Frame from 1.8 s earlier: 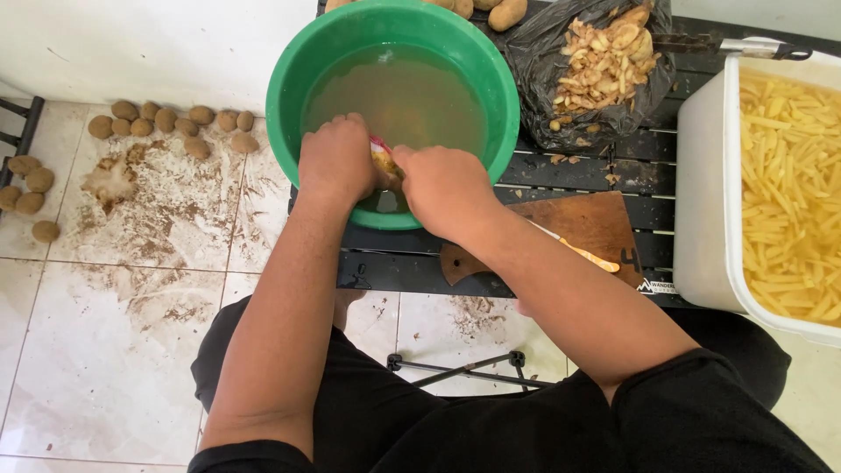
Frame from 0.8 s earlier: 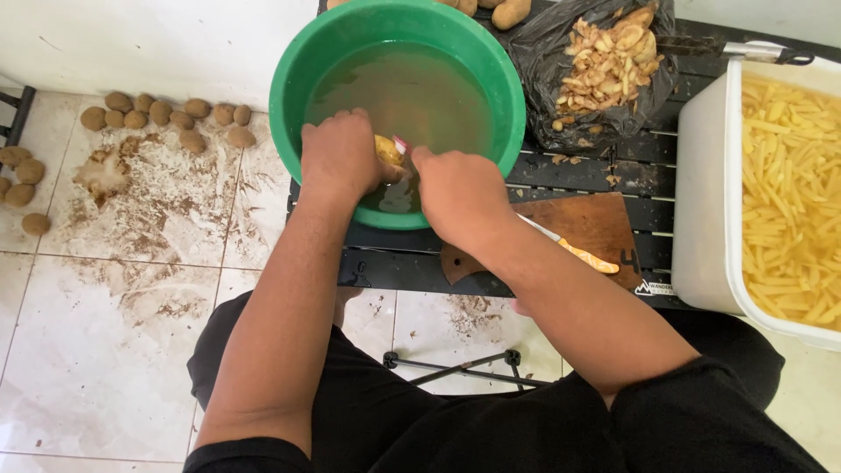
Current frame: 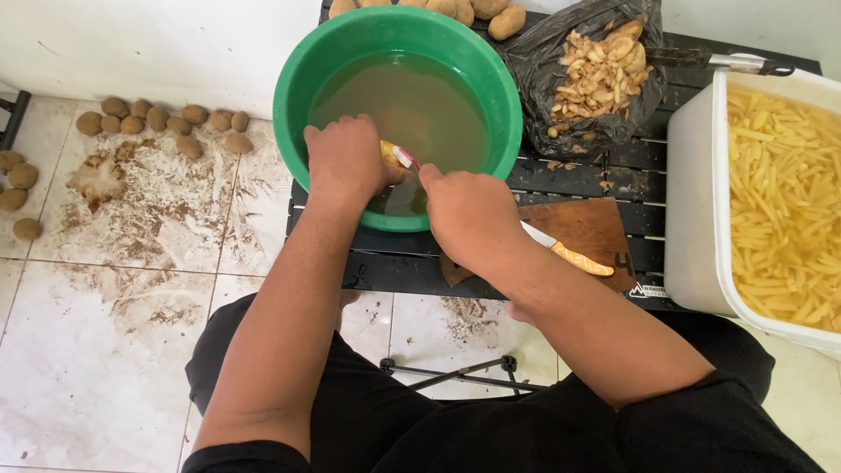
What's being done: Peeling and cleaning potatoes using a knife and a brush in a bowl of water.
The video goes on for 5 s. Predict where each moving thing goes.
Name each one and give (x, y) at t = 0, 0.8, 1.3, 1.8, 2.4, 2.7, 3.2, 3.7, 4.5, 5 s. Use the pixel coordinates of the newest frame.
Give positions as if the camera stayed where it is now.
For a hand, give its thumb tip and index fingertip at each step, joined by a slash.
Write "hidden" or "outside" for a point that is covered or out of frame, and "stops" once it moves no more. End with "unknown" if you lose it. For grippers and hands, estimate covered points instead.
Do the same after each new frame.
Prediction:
left hand: (405, 179)/(364, 142) (409, 178)/(362, 144) (409, 178)/(363, 145) (406, 175)/(364, 145) (406, 173)/(362, 143) (408, 175)/(363, 144) (406, 179)/(364, 143) (402, 177)/(364, 142) (400, 177)/(364, 140) (387, 187)/(363, 148)
right hand: (435, 188)/(439, 201) (431, 191)/(433, 201) (425, 186)/(433, 204) (431, 198)/(439, 207) (425, 182)/(434, 198) (435, 190)/(441, 203) (432, 190)/(436, 202) (430, 187)/(436, 204) (427, 181)/(422, 184) (439, 197)/(438, 205)

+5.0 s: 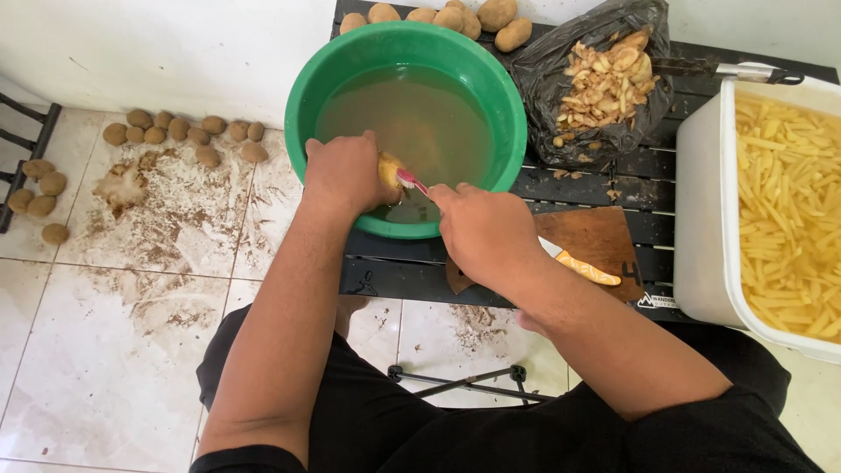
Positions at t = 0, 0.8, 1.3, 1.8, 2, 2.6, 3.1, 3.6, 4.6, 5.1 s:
pink toothbrush: (422, 188) (409, 171) (405, 171) (380, 156) (393, 163) (417, 171) (427, 177) stops
left hand: (394, 195)/(371, 158) (396, 196)/(374, 162) (395, 198)/(371, 162) (369, 171)/(358, 132) (384, 185)/(364, 146) (400, 199)/(371, 156) (401, 197)/(372, 156) stops
right hand: (443, 206)/(442, 213) (433, 183)/(429, 197) (428, 183)/(424, 199) (400, 170)/(406, 194) (416, 175)/(415, 194) (437, 185)/(438, 200) (442, 188)/(441, 198) stops

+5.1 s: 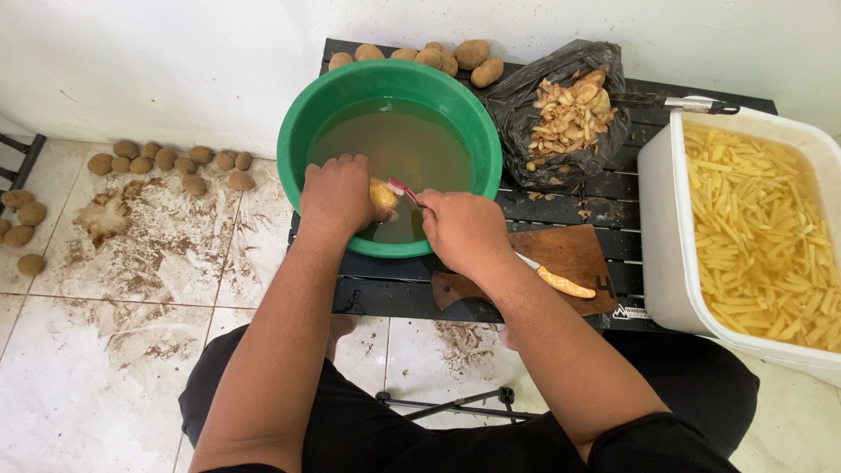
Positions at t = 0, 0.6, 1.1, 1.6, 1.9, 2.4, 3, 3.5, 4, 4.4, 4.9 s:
pink toothbrush: (414, 197) (412, 200) (411, 198) (380, 183) (392, 195) (379, 177) (400, 202) (393, 196) (378, 174) (394, 194) (380, 176)
left hand: (393, 216)/(361, 177) (382, 212)/(366, 167) (380, 205)/(349, 175) (378, 205)/(349, 175) (379, 204)/(349, 174) (369, 199)/(348, 176) (383, 202)/(351, 176) (381, 204)/(350, 177) (353, 187)/(348, 179) (383, 204)/(350, 178) (357, 189)/(350, 181)
right hand: (426, 214)/(425, 217) (430, 212)/(425, 218) (430, 213)/(422, 216) (400, 197)/(394, 208) (407, 212)/(407, 218) (393, 186)/(392, 202) (415, 217)/(421, 236) (410, 209)/(407, 217) (395, 187)/(396, 208) (412, 213)/(419, 230) (394, 191)/(400, 216)

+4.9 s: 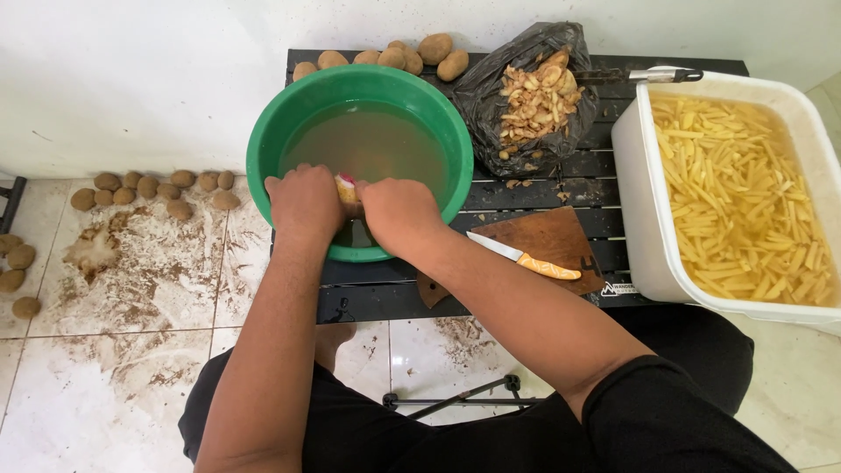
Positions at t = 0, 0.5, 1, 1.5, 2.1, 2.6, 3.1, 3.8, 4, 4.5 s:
pink toothbrush: (352, 183) (356, 192) (374, 213) (364, 191) (359, 190) (376, 206) (347, 187) (389, 210) (452, 182) (503, 178)
left hand: (334, 198)/(326, 191) (339, 203)/(326, 193) (361, 209)/(327, 188) (359, 211)/(325, 191) (340, 207)/(322, 195) (355, 218)/(323, 192) (336, 214)/(320, 194) (352, 216)/(320, 192) (358, 216)/(320, 191) (367, 212)/(323, 186)
right hand: (368, 196)/(378, 221) (371, 210)/(382, 230) (390, 222)/(395, 232) (386, 203)/(379, 205) (377, 193)/(375, 208) (394, 216)/(391, 221) (367, 194)/(366, 210) (410, 214)/(406, 220) (469, 196)/(460, 187) (508, 186)/(502, 181)

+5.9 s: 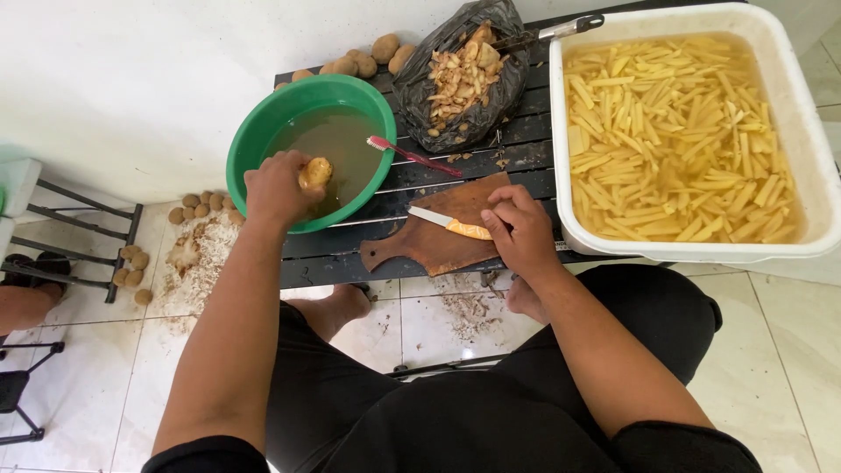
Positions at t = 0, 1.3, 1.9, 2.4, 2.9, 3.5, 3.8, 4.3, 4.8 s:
yellow-brown potato: (315, 172) (303, 186) stops
pink toothbrush: (414, 156) (398, 148) (318, 157) (289, 173) (283, 175) (276, 172) (281, 173) (289, 178) (280, 171)
left hand: (325, 192)/(307, 165) (314, 204)/(298, 183) (310, 198)/(295, 182) (306, 195)/(299, 180) (311, 196)/(299, 183) stops
right hand: (485, 209)/(492, 227) (415, 171)/(411, 145) (362, 170)/(344, 153) (326, 186)/(313, 177) (316, 189)/(310, 181) (304, 185)/(303, 187) (311, 187)/(305, 185) (324, 196)/(313, 185) (310, 184)/(305, 185)

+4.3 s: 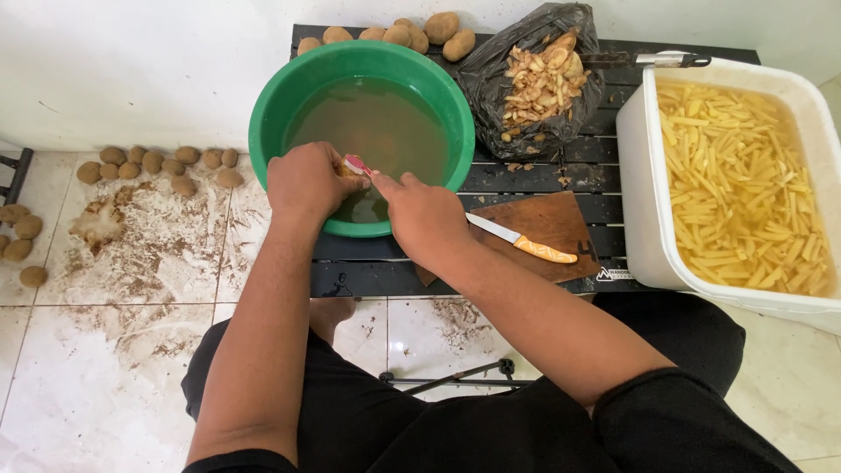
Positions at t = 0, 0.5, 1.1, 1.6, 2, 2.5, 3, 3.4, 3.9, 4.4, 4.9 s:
pink toothbrush: (369, 172) (357, 161) (367, 170) (365, 164) (361, 162) (357, 177) (361, 169) (362, 155) (403, 147) (393, 159) (369, 163)
left hand: (364, 187)/(341, 172) (362, 186)/(340, 171) (364, 185)/(339, 171) (359, 185)/(337, 175) (357, 184)/(335, 175) (357, 185)/(337, 174) (360, 186)/(337, 174) (360, 190)/(338, 175) (346, 177)/(336, 139) (351, 188)/(341, 157) (353, 194)/(341, 165)
right hand: (396, 198)/(378, 181) (381, 180)/(366, 179) (396, 195)/(376, 181) (388, 185)/(370, 169) (378, 186)/(367, 167) (388, 199)/(371, 186) (391, 186)/(366, 174) (381, 173)/(376, 184) (418, 165)/(417, 170) (406, 169)/(411, 180) (392, 174)/(388, 186)

